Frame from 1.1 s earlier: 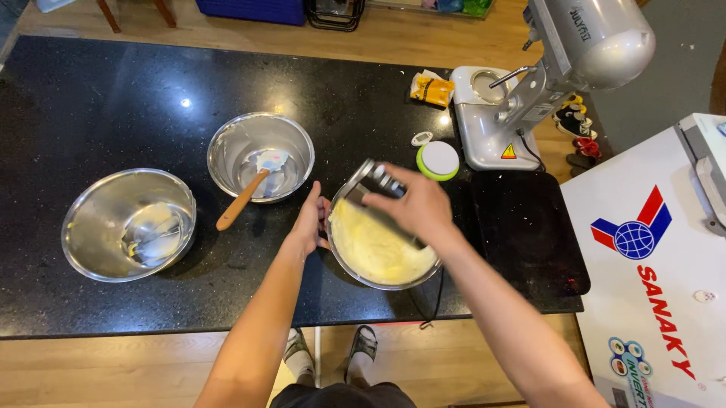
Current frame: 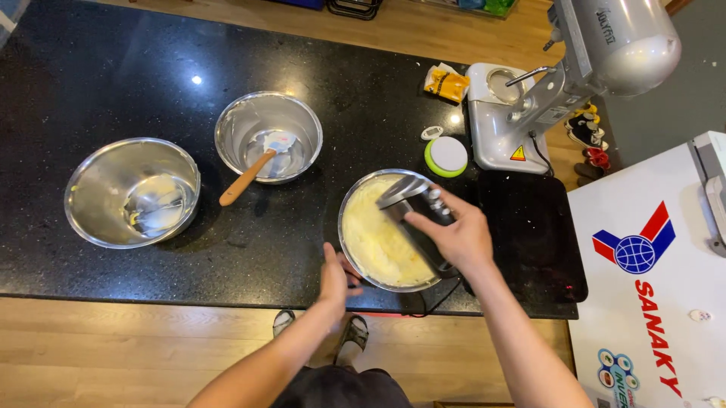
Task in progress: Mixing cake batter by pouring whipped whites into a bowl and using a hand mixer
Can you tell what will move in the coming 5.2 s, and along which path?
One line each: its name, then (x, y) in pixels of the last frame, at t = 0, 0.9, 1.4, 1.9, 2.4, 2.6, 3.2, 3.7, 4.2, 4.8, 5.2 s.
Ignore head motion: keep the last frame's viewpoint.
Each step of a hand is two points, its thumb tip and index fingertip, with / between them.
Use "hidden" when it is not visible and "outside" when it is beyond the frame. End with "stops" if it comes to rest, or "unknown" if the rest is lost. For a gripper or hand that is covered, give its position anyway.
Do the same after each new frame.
black and silver hand mixer: (419, 220) (400, 182) (452, 253) (402, 238) (444, 258) (400, 251) (444, 204) (417, 274) (440, 233) (383, 184) (441, 202)
steel bowl of yellow batter: (396, 230) (386, 229) (384, 228) (401, 230) (403, 231) (404, 230) (380, 224) (387, 227) (393, 226) (392, 229) (386, 228)
left hand: (326, 244)/(356, 265) (320, 168)/(331, 202) (300, 211)/(325, 238) (336, 245)/(364, 264) (330, 193)/(344, 212) (350, 166)/(356, 194) (298, 194)/(320, 224) (311, 230)/(334, 247) (312, 219)/(335, 235) (332, 163)/(343, 198) (310, 187)/(327, 218)
right hand: (406, 221)/(427, 190) (388, 184)/(407, 152) (437, 258)/(462, 227) (393, 242)/(411, 209) (424, 264)/(448, 228) (386, 256)/(404, 219) (428, 211)/(453, 177) (408, 282)/(426, 244) (426, 235)/(451, 205) (373, 197)/(387, 163) (427, 203)/(451, 172)

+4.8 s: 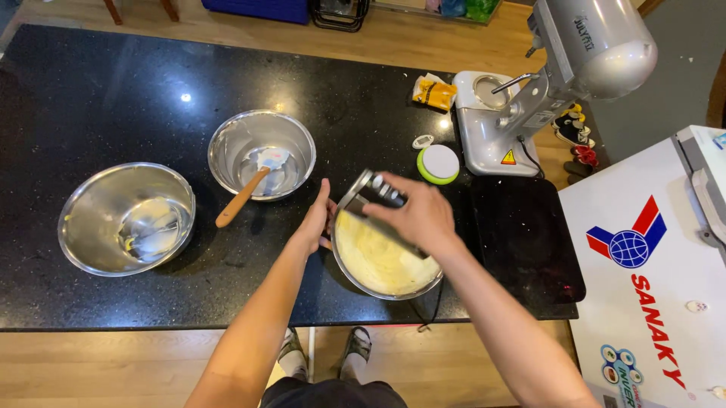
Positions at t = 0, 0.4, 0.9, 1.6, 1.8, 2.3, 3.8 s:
black and silver hand mixer: (379, 201) (437, 215) (413, 285) (447, 267) (415, 285) (422, 224) (421, 254)
left hand: (326, 180)/(339, 214) (306, 204)/(324, 235) (308, 223)/(320, 251) (320, 212)/(328, 233) (331, 205)/(331, 223) (412, 196)/(417, 175) (402, 212)/(418, 199)
right hand: (369, 214)/(381, 179) (423, 217)/(444, 184) (404, 292)/(417, 251) (426, 271)/(449, 237) (398, 290)/(418, 252) (408, 225)/(426, 197) (420, 252)/(425, 235)

